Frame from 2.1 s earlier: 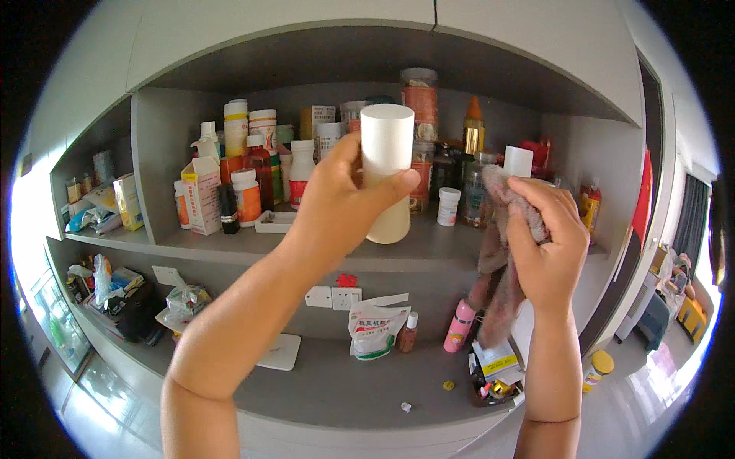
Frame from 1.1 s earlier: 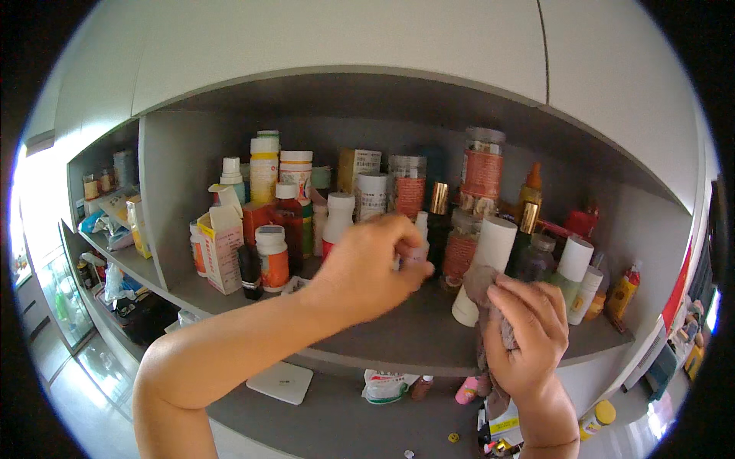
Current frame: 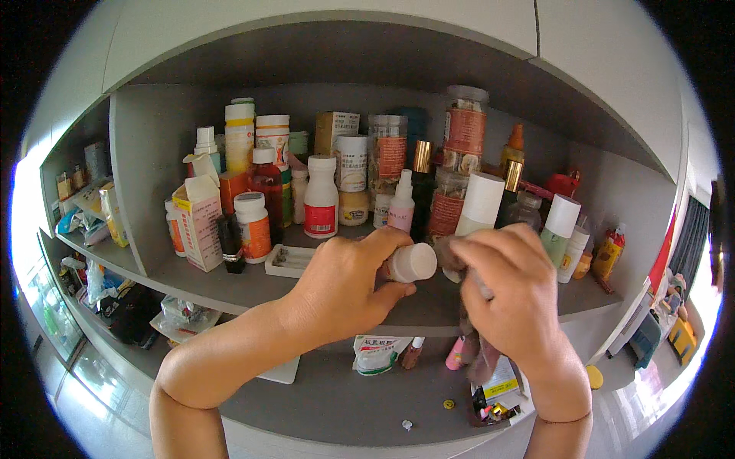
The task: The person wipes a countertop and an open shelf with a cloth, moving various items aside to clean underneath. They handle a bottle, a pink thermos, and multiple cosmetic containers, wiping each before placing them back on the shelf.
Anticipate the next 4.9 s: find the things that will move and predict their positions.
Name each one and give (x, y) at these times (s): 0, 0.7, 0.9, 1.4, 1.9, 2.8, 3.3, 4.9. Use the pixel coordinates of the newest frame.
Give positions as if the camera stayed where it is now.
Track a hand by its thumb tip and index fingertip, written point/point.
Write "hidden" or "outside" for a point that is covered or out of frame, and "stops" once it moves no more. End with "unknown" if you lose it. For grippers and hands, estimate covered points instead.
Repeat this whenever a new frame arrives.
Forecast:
gray-pink cleaning cloth: (471, 301) (463, 322) (465, 316) (459, 333) (495, 314) (491, 317) (492, 315) outside
small white pill bottle: (408, 264) (414, 276) (414, 271) (390, 233) (442, 260) stops
pink spray bottle with white nozzle: (401, 209) (401, 209) (401, 209) (401, 209) (401, 209) (409, 224) (418, 223) (418, 223)
small white rectangular tray: (292, 262) (292, 262) (292, 262) (292, 262) (292, 262) (292, 262) (311, 265) (480, 396)
left hand: (409, 291)/(402, 246) (419, 309)/(423, 262) (418, 304)/(425, 260) (403, 258)/(403, 221) (443, 282)/(428, 255) (421, 236)/(396, 226) (317, 276)/(333, 231) (481, 394)/(475, 394)
right hand: (473, 275)/(463, 245) (456, 295)/(443, 272) (474, 298)/(461, 271) (471, 312)/(453, 287) (532, 284)/(531, 261) (523, 287)/(527, 263) (530, 289)/(533, 266) (491, 454)/(492, 445)

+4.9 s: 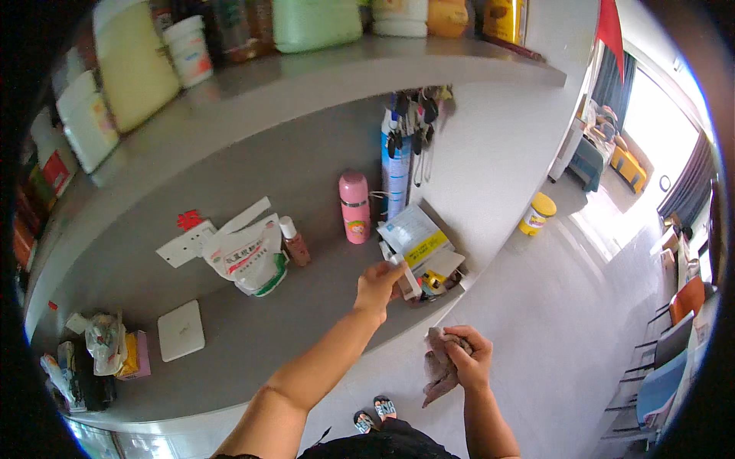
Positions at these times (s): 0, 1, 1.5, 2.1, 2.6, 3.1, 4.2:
gray-pink cleaning cloth: (441, 363) (440, 342) (402, 323) (48, 226) (35, 180) (69, 202) (68, 223)
left hand: (403, 265)/(398, 267) (405, 276)/(392, 255) (360, 287)/(337, 253) unknown
right hand: (450, 346)/(446, 334) (451, 323)/(446, 310) (414, 299)/(410, 282) unknown

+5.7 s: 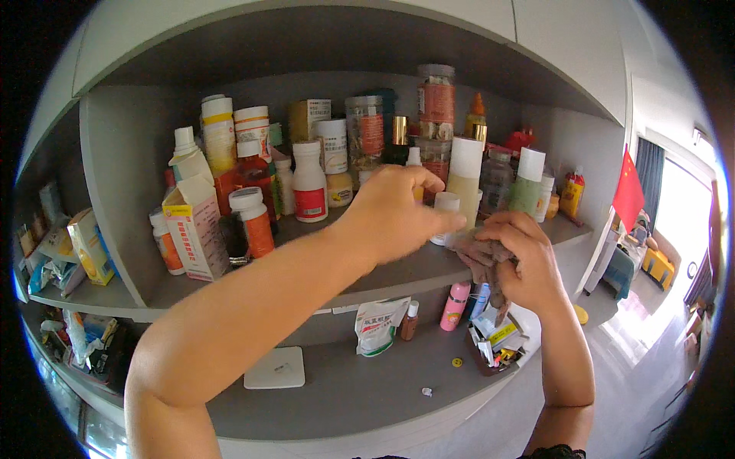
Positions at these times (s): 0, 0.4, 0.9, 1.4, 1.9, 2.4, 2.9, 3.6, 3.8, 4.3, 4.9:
gray-pink cleaning cloth: (482, 262) (482, 259) (444, 224) (376, 220) (357, 210) (357, 229) (470, 248) (406, 267) (411, 313) (433, 263) (411, 272)
small white pill bottle: (446, 217) (439, 218) (366, 177) (348, 176) (335, 155) (341, 156) (355, 166) (368, 179) (365, 186) (378, 228) (326, 239)
pink spray bottle with white nozzle: (415, 172) (416, 176) (340, 138) (318, 144) (300, 127) (308, 127) (323, 134) (338, 143) (338, 148) (358, 185) (295, 178)
left hand: (456, 226)/(436, 194) (455, 229)/(432, 207) (385, 190)/(366, 182) (367, 184)/(345, 177) (356, 159)/(338, 155) (364, 159)/(341, 156) (376, 173)/(356, 166) (388, 184)/(369, 178) (385, 193)/(367, 185) (390, 240)/(373, 230) (349, 252)/(324, 230)
right hand: (509, 260)/(487, 237) (510, 260)/(489, 237) (471, 212)/(446, 191) (393, 230)/(362, 221) (373, 217)/(347, 203) (363, 240)/(340, 223) (476, 252)/(460, 229) (407, 274)/(381, 258) (422, 303)/(386, 286) (439, 296)/(412, 243) (420, 293)/(384, 257)

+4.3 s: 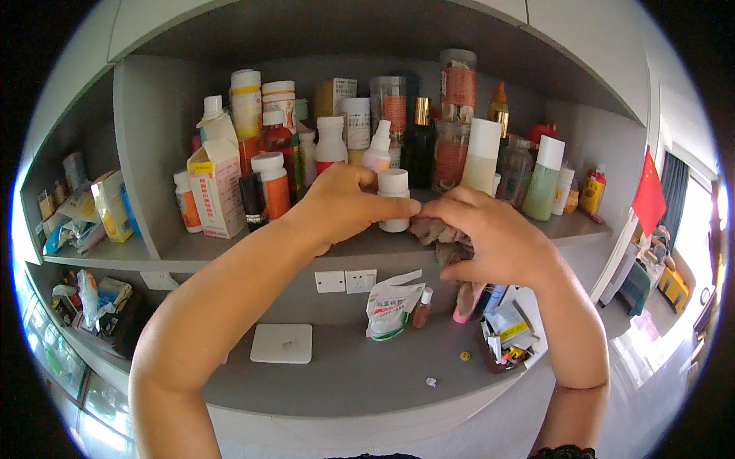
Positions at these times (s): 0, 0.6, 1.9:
gray-pink cleaning cloth: (446, 239) (422, 242) (392, 395)
small white pill bottle: (394, 200) (339, 196) (371, 393)
pink spray bottle with white nozzle: (377, 158) (312, 146) (364, 368)
left hand: (404, 212)/(389, 204) (359, 212)/(339, 193) (384, 399)/(375, 380)
right hand: (449, 273)/(426, 217) (429, 265)/(396, 225) (408, 404)/(392, 394)

